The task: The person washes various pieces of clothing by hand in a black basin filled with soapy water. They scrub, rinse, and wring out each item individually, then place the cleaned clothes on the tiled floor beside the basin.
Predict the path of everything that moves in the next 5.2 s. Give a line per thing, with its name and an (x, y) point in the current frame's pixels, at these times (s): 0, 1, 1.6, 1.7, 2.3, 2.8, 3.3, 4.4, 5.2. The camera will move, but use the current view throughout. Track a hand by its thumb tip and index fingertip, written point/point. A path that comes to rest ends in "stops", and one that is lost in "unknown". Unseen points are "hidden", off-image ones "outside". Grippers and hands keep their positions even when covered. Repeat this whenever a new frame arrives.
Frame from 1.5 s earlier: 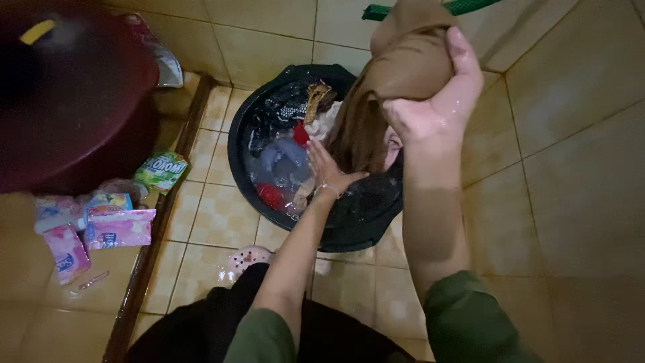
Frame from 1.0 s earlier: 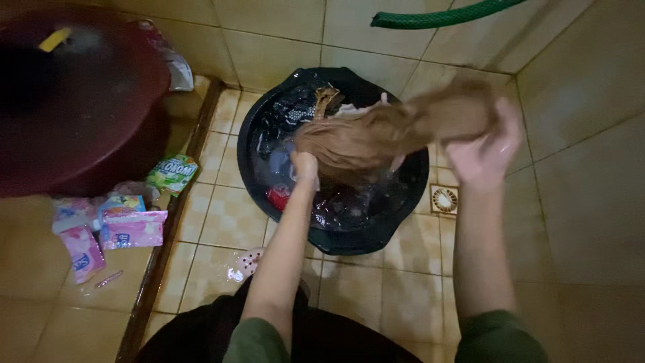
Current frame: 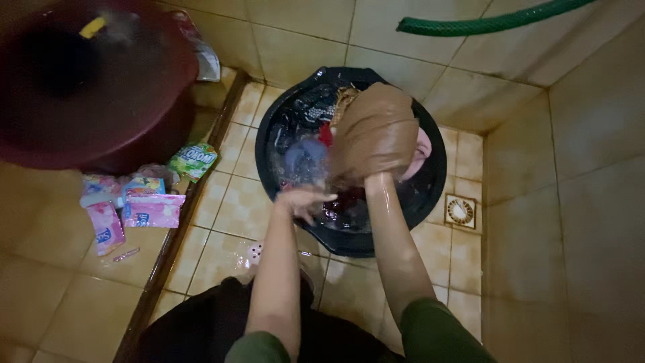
brown garment: (375, 133) (375, 187) (364, 208) (358, 215) (392, 156) (362, 202) (383, 201) (337, 177) (89, 348)
left hand: (334, 184)/(334, 185) (400, 215)/(408, 196) (391, 261)/(392, 250) (389, 255)/(386, 241) (349, 189)/(363, 196) (329, 172)/(345, 169) (382, 201)/(385, 175) (374, 196)/(368, 195) outside/(111, 361)
right hand: (374, 122)/(373, 115) (360, 181)/(354, 175) (355, 177)/(351, 172) (352, 177)/(350, 170) (422, 141)/(422, 133) (346, 202)/(344, 193) (375, 192)/(372, 186) (335, 146)/(332, 140) (109, 324)/(78, 351)

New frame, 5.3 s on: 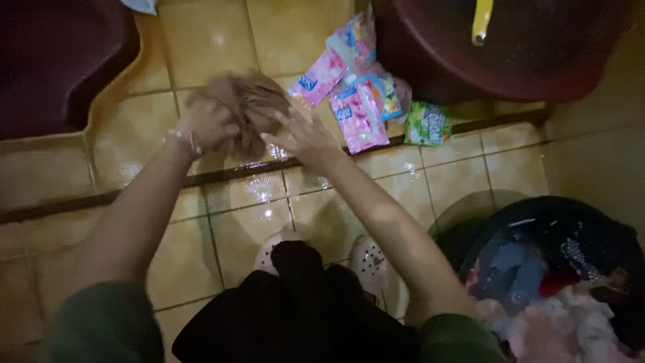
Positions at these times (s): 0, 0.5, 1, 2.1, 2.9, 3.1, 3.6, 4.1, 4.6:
maroon garment with yellow stripes: hidden hidden hidden hidden (499, 344) (499, 344) (499, 344) (499, 344) (479, 347)
pink softener sachet: (319, 79) (319, 79) (319, 79) (334, 61) (367, 34) stops
small pink wrapper strip: (333, 108) (333, 108) hidden hidden (362, 97) hidden hidden hidden hidden
left hand: (225, 143)/(239, 133) (303, 131)/(299, 129) (319, 110)/(316, 107) (330, 83)/(325, 77) (359, 110)/(354, 95) (356, 115)/(356, 105) (397, 104)/(396, 79) (464, 307)/(472, 300) (453, 328)/(458, 313)
right hand: (295, 151)/(268, 137) (459, 236)/(506, 218) (476, 222)/(530, 208) (471, 215)/(517, 202) (471, 212)/(516, 199) (470, 213)/(511, 199) (454, 214)/(494, 205) (447, 332)/(479, 320) outside

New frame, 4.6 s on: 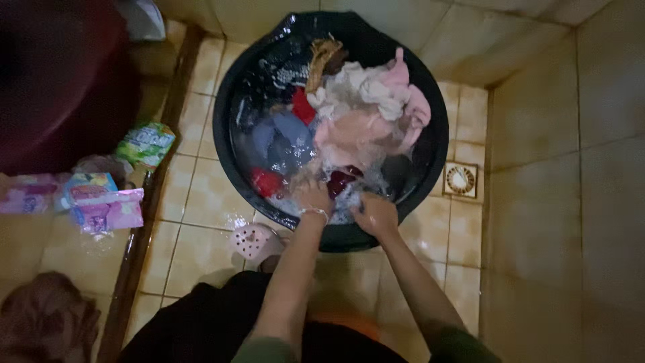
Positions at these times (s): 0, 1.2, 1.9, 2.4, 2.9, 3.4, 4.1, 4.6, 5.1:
maroon garment with yellow stripes: (343, 182) (385, 127) (348, 135) (330, 156) (360, 161) (355, 184) (205, 175) outside outside
left hand: (328, 195)/(321, 184) (421, 160)/(409, 130) (290, 137)/(317, 138) (307, 147)/(318, 133) (362, 194)/(361, 157) (361, 195)/(356, 185) (235, 187)/(224, 178) outside/(3, 360) outside
right hand: (351, 208)/(363, 206) (352, 161)/(371, 143) (359, 115)/(373, 107) (338, 151)/(342, 138) (345, 131)/(342, 123) (325, 132)/(327, 130) (239, 124)/(217, 104) outside (242, 191)/(232, 176)

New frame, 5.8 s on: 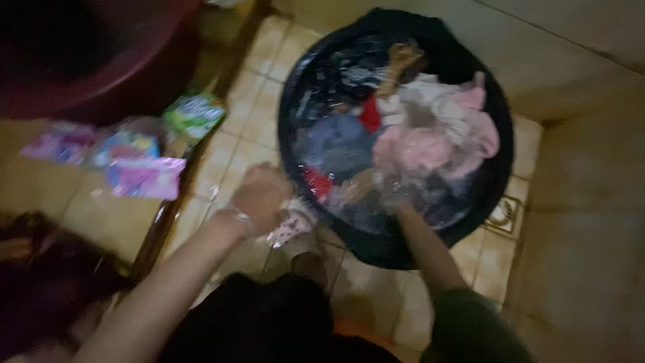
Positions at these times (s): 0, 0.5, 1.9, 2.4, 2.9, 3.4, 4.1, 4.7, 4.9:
pink knit garment: (423, 149) (423, 149) (596, 129) (401, 118) (450, 119) (420, 180) (420, 182) (431, 200) (408, 196)
left hand: (281, 214)/(286, 190) (398, 213)/(395, 190) (429, 124)/(428, 102) (394, 105)/(411, 91) (380, 96)/(389, 90) (362, 153)/(390, 144) (409, 181)/(410, 164) (462, 272)/(472, 255) (444, 266)/(448, 254)
right hand: (386, 182)/(387, 168) (388, 182)/(387, 170) outside (391, 192)/(428, 142) (465, 127)/(515, 95) (400, 194)/(441, 158) (417, 184)/(441, 143) (434, 175)/(451, 137) (416, 175)/(434, 141)

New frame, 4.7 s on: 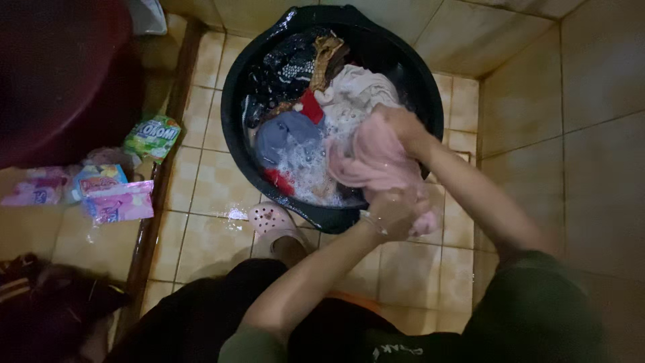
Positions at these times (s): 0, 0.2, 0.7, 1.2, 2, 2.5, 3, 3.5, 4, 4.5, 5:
pink knit garment: (381, 166) (362, 171) (386, 117) (390, 122) (372, 142) (379, 163) (304, 162) (4, 319) outside outside outside
left hand: (419, 224)/(423, 206) (409, 224)/(411, 213) (343, 176)/(344, 160) (322, 140)/(352, 131) (353, 150)/(352, 120) (383, 219)/(403, 183) (347, 187)/(349, 177) (102, 299)/(107, 289) (44, 337)/(31, 328) (131, 229)/(124, 207) (333, 169)/(327, 151)
right hand: (375, 142)/(380, 103) (359, 147)/(366, 111) (403, 97)/(425, 74) (388, 120)/(404, 105) (360, 153)/(359, 131) (358, 130)/(353, 112) (308, 109)/(297, 107) (77, 242)/(64, 236) (183, 225)/(162, 215) (335, 208)/(342, 196) (328, 190)/(338, 166)

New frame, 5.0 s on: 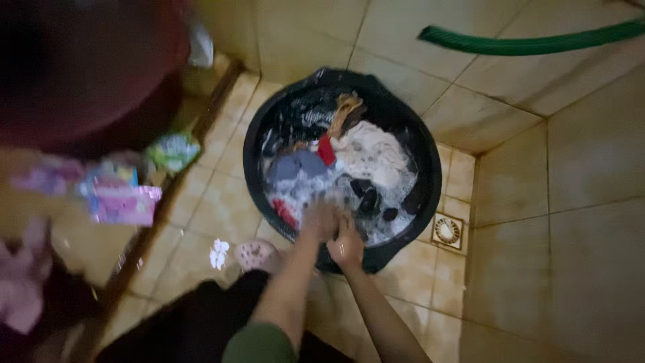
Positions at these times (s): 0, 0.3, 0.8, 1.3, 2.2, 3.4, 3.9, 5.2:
beige garment: (331, 228) (332, 222) (335, 212) (342, 228) (365, 183) (332, 222) (336, 193) (349, 173)
left hand: (336, 215)/(333, 197) (338, 221)/(334, 218) (335, 217)/(333, 208) (346, 213)/(345, 213) (359, 154)/(370, 145) (329, 229)/(331, 226) (342, 227)/(321, 186) (339, 152)/(348, 142)
right hand: (328, 234)/(341, 213) (330, 230)/(342, 213) (330, 222)/(342, 209) (340, 235)/(363, 213) (367, 220)/(367, 212) (327, 208)/(332, 205) (357, 187)/(356, 184) (325, 228)/(362, 186)

